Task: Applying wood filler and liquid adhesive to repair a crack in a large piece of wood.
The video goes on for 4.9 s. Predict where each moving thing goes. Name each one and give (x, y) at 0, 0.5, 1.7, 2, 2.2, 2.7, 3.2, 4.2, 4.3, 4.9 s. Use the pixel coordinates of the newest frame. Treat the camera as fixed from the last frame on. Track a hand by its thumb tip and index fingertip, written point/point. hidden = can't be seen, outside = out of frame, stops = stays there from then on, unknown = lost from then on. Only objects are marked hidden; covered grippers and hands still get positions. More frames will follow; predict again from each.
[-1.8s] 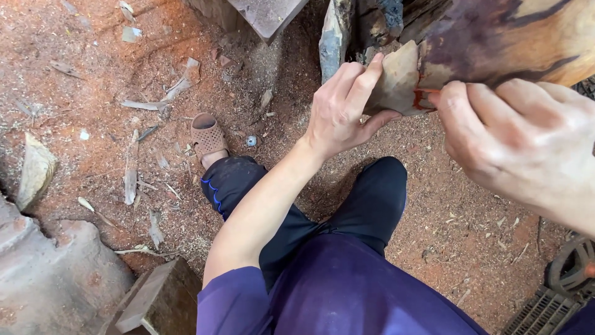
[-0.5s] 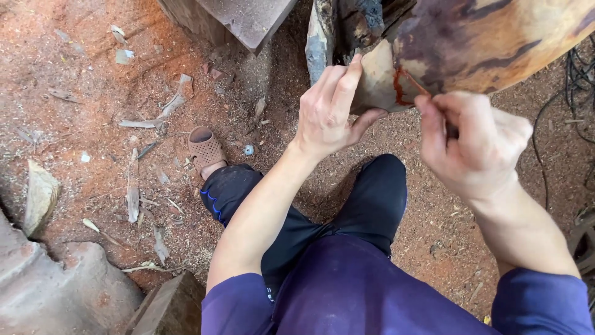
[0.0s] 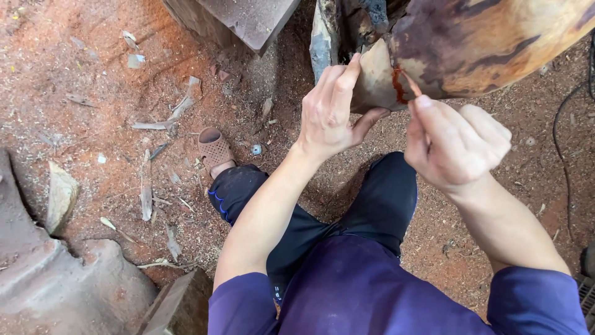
thin wooden applicator stick: (413, 86) (406, 101) (412, 92) (410, 84) (410, 104) (433, 130) (454, 138) (421, 119) (415, 108) (414, 107)
left hand: (387, 107)/(355, 60) (386, 110)/(356, 59) (387, 108)/(353, 62) (385, 108)/(352, 61) (389, 107)/(356, 61) (370, 53)/(367, 34) (394, 57)/(369, 51) (397, 108)/(362, 88) stops
right hand: (414, 105)/(418, 99) (408, 114)/(407, 119) (415, 107)/(417, 107) (410, 99)/(412, 102) (417, 114)/(417, 116) (439, 144)/(449, 145) (466, 134)/(450, 135) (423, 136)/(422, 128) (420, 125)/(417, 121) (426, 127)/(421, 120)

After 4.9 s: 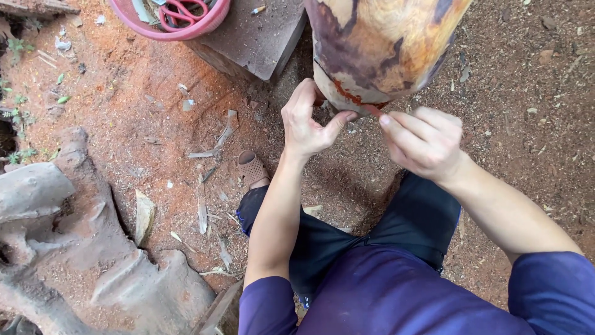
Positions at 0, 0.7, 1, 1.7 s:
thin wooden applicator stick: (374, 111) (398, 115) (393, 125) (375, 121)
right hand: (389, 127)/(383, 122) (413, 131)/(406, 127) (409, 135)/(403, 134) (384, 131)/(389, 131)

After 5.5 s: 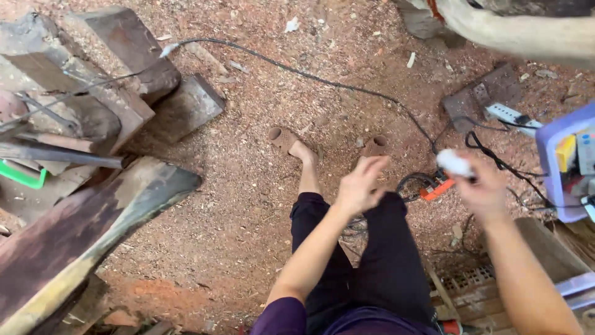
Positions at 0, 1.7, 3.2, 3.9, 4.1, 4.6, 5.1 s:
small white glue bottle: (455, 164) (266, 94) outside (44, 332) (31, 290) (93, 233) (114, 219)
left hand: (380, 190)/(384, 164) (266, 85)/(255, 84) outside (47, 331)/(36, 333) (36, 292)/(26, 291) (90, 237)/(92, 230) (109, 220)/(111, 215)

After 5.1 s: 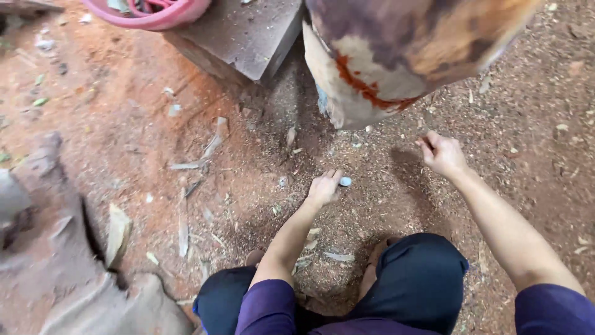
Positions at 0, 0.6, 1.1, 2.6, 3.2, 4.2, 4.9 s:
left hand: (336, 189)/(338, 176) (366, 104)/(349, 96) (365, 110)/(350, 101) (353, 126)/(342, 115) (359, 122)/(345, 110) (354, 130)/(342, 119) (356, 121)/(338, 113)
right hand: (418, 146)/(421, 144) (438, 163)/(437, 167) (444, 171)/(445, 169) (361, 97)/(356, 57) (423, 120)/(415, 103) unknown

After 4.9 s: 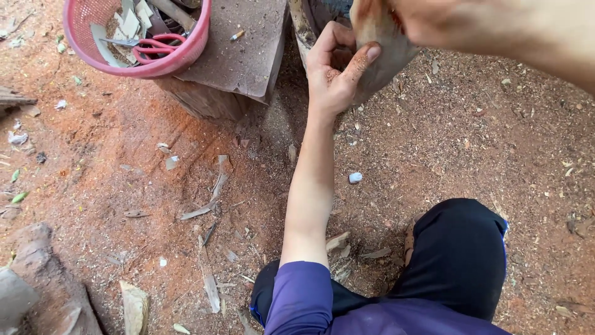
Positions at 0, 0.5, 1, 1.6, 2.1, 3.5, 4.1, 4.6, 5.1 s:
left hand: (376, 48)/(354, 54) (378, 53)/(356, 57) (372, 57)/(348, 57) (369, 57)/(336, 41) (397, 64)/(337, 36) (385, 65)/(333, 38) (389, 65)/(335, 36) (384, 63)/(335, 33) (364, 71)/(292, 45)

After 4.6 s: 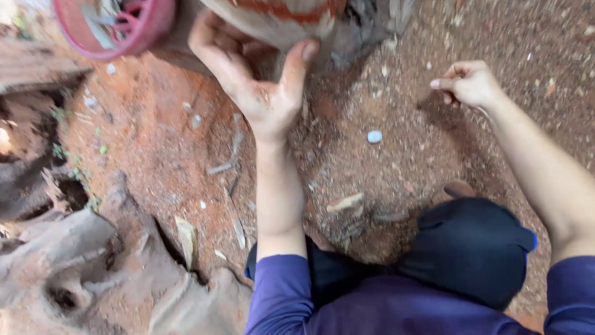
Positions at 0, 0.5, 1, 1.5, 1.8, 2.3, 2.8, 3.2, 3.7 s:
left hand: (307, 40)/(223, 13) (309, 38)/(195, 28) (308, 47)/(227, 12) (308, 45)/(230, 14) (307, 48)/(229, 14) (308, 45)/(230, 13) (302, 43)/(225, 13) (310, 37)/(229, 10) (313, 42)/outside
right hand: (432, 84)/(439, 88) (425, 72)/(431, 74) (448, 18)/(454, 15) (353, 6)/(360, 4) (343, 3)/outside (342, 10)/outside (422, 35)/(409, 38) (383, 152)/(365, 122) (377, 138)/(374, 135)

